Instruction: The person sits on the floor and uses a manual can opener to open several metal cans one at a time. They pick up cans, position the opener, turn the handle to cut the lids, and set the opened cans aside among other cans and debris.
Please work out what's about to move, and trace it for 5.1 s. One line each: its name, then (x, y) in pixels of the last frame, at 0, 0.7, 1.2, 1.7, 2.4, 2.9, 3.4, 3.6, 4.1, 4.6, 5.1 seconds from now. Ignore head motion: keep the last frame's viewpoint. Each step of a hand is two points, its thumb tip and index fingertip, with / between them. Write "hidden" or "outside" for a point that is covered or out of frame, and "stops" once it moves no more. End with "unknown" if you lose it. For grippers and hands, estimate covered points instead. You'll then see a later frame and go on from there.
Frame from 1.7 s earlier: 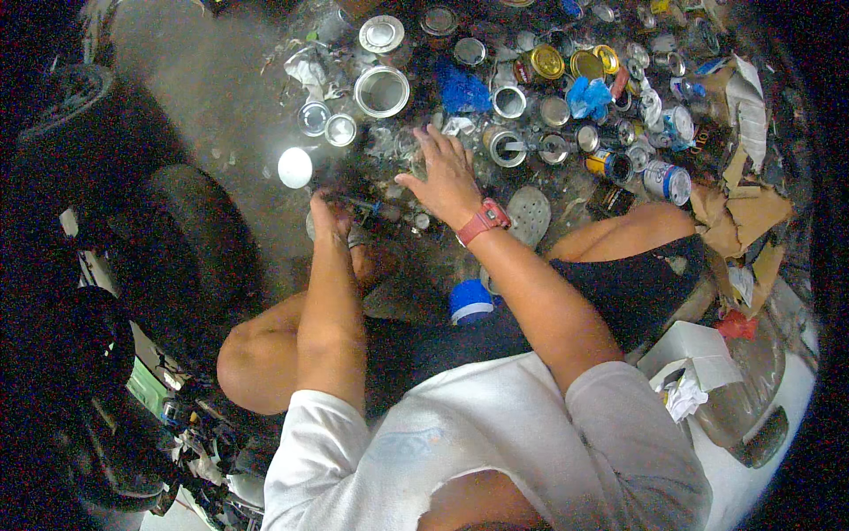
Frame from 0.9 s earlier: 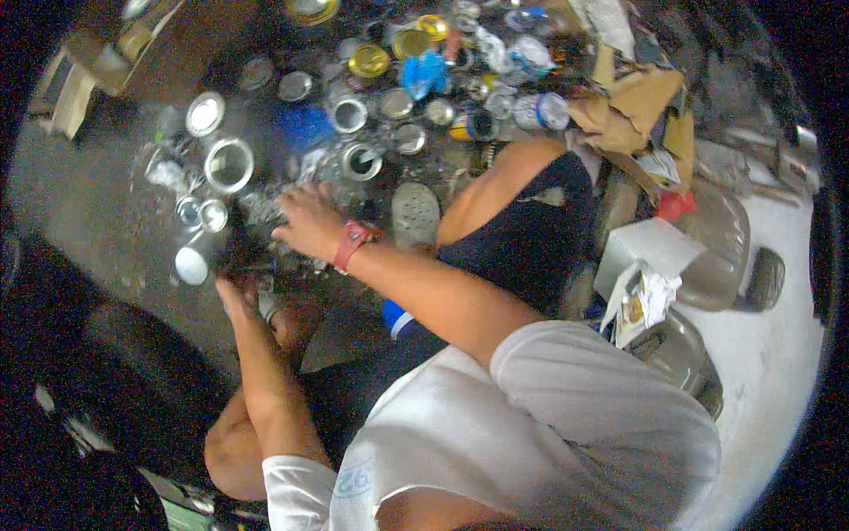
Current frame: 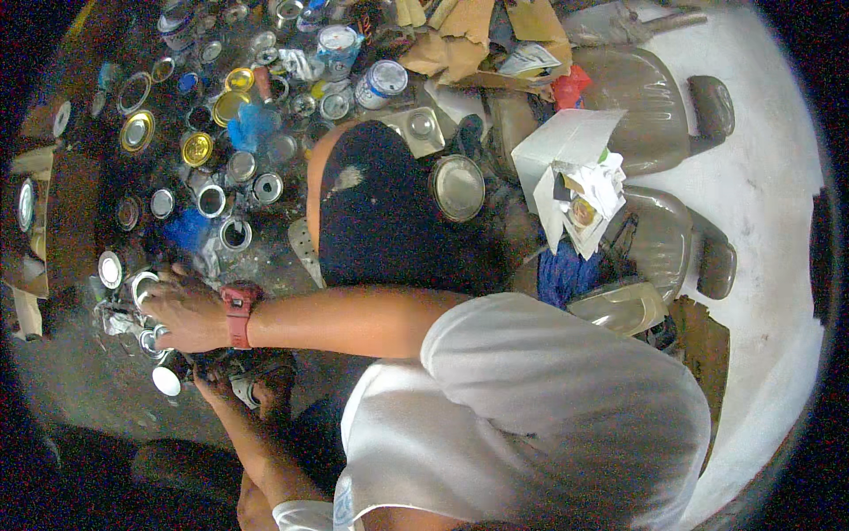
small white rag: hidden hidden (606, 179) (654, 157) (320, 108) (307, 149) (308, 143) (304, 139) (310, 139) (298, 132) (347, 106)
rectangular metal can with handle: (414, 133) (414, 133) (414, 133) (414, 133) (414, 133) (381, 137) (349, 146) (347, 146) (357, 141) (385, 141) (428, 134)
left hand: (195, 360)/(200, 349) (209, 337)/(217, 330) (199, 335)/(208, 328) (179, 333)/(175, 321) (332, 112)/(286, 104) (306, 155)/(304, 144) (295, 143)/(303, 135) (287, 144)/(297, 133) (303, 133)/(309, 130) (298, 130)/(297, 121) (363, 125)/(359, 100)
right hand: (162, 347)/(148, 311) (622, 171)/(628, 167) (600, 194)/(608, 191) (660, 159)/(661, 156) (417, 165)/(403, 96) (411, 149)/(370, 106) (396, 137)/(331, 113) (386, 137)/(329, 112) (395, 140)/(334, 109) (408, 156)/(373, 112) (417, 62)/(335, 81)

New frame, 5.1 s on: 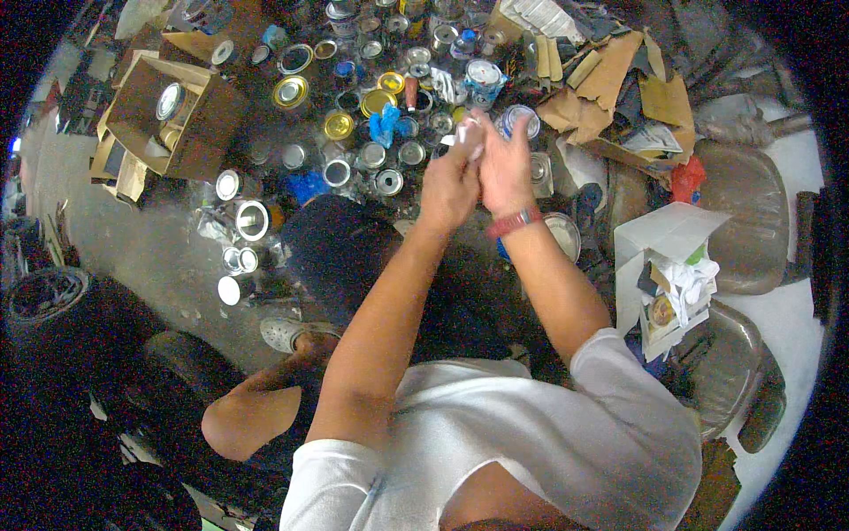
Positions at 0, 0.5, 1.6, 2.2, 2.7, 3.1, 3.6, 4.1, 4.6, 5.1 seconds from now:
small white rag: (467, 134) (432, 126) hidden (432, 148) (442, 152) (468, 157) hidden hidden hidden hidden
long white rag: hidden hidden (708, 293) (708, 293) (736, 277) (697, 192) (397, 157) (426, 165) (416, 159) (425, 161)
rectangular metal can with handle: (533, 174) (533, 174) (533, 174) (533, 174) (533, 174) (533, 174) (533, 174) (500, 175) (464, 177) (471, 180)
left hand: (476, 155)/(478, 133) (438, 133)/(444, 124) (456, 151)/(464, 144) (430, 150)/(439, 139) (439, 149)/(448, 138) (453, 144)/(469, 138) (397, 141)/(405, 142) (428, 147)/(435, 150) (416, 147)/(423, 145) (424, 145)/(430, 145)
right hand: (531, 112)/(463, 110) (552, 125)/(465, 110) (491, 162)/(478, 124) (673, 278)/(682, 273) (755, 290)/(757, 284) (731, 197)/(731, 172) (483, 204)/(493, 162) (520, 198)/(505, 149) (495, 173)/(453, 153) (470, 164)/(465, 152)

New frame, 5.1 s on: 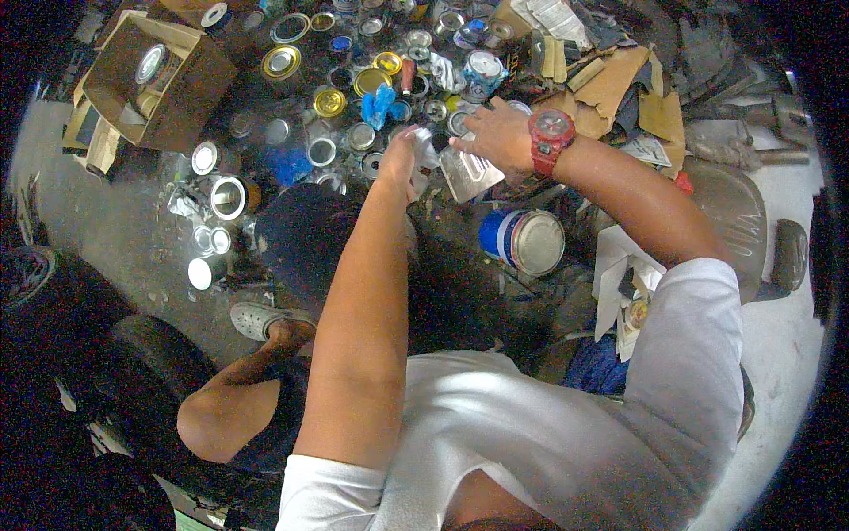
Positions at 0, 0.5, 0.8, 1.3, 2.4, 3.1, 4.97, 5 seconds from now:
long white rag: (422, 147) (422, 154) (419, 151) (432, 152) (471, 132) (392, 120) (401, 122) (397, 126)
rectangular metal can with handle: (470, 171) (461, 168) (462, 173) (482, 175) (522, 183) stops
left hand: (420, 130)/(424, 130) (417, 141)/(426, 134) (416, 138)/(424, 137) (425, 133)/(436, 132) (472, 136)/(472, 123) (366, 119)/(390, 106) (409, 125)/(400, 113) (408, 128)/(397, 116)
right hand: (469, 155)/(464, 142) (493, 160)/(451, 137) (493, 164)/(452, 142) (511, 191)/(473, 146) (530, 122)/(428, 128) (517, 129)/(412, 107) (415, 70)/(442, 52) (404, 75)/(436, 52)

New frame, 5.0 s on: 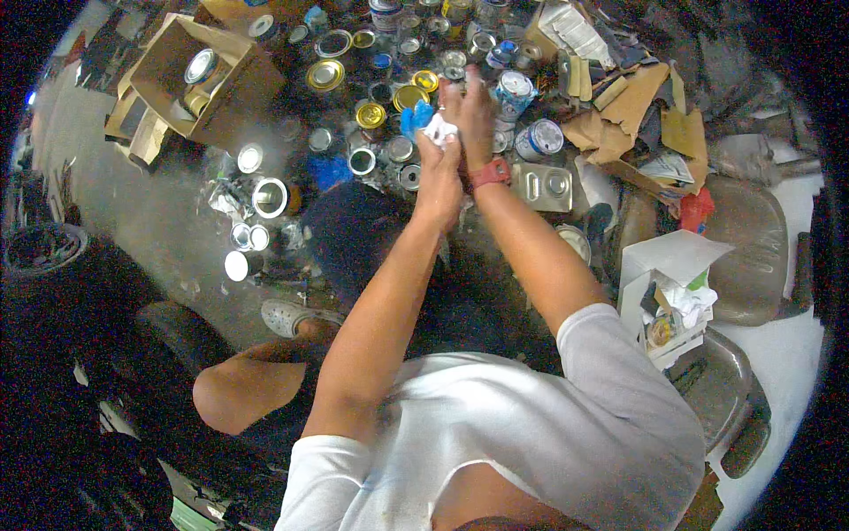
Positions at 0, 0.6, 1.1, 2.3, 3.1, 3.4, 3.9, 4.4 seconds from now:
long white rag: (440, 129) (453, 117) (439, 125) (445, 124) (427, 116) (453, 120) stops
left hand: (449, 133)/(440, 123) (439, 112)/(449, 102) (416, 107)/(442, 100) (451, 126)/(442, 103) (395, 111)/(422, 96) (436, 110)/(449, 97) (453, 127)/(451, 114) (461, 119)/(467, 111)
right hand: (447, 86)/(475, 67) (457, 109)/(495, 65) (453, 117)/(504, 71) (447, 139)/(426, 108) (535, 116)/(429, 126) (496, 134)/(448, 123) (462, 175)/(455, 112) (472, 218)/(466, 183)

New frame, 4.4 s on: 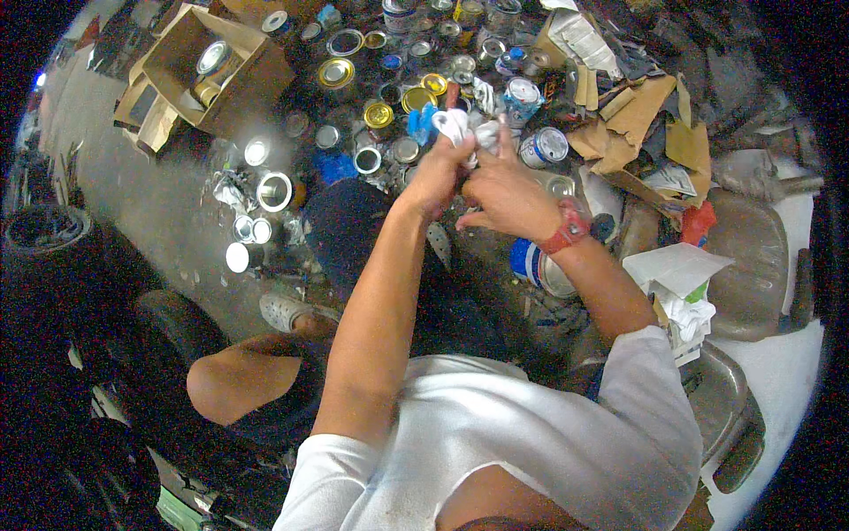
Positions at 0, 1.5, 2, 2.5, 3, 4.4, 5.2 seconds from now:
long white rag: (459, 129) (477, 150) (480, 153) (443, 147) (422, 139) hidden hidden
left hand: (464, 126)/(471, 119) (475, 150)/(476, 150) (472, 142)/(478, 137) (427, 116)/(459, 113) (392, 114)/(430, 111) (189, 216)/(214, 175) (292, 264)/(283, 277)
right hand: (471, 225)/(467, 190) (454, 231)/(455, 226) (462, 228)/(463, 216) (527, 126)/(438, 104) (483, 155)/(444, 146) (590, 168)/(589, 164) (614, 212)/(633, 200)

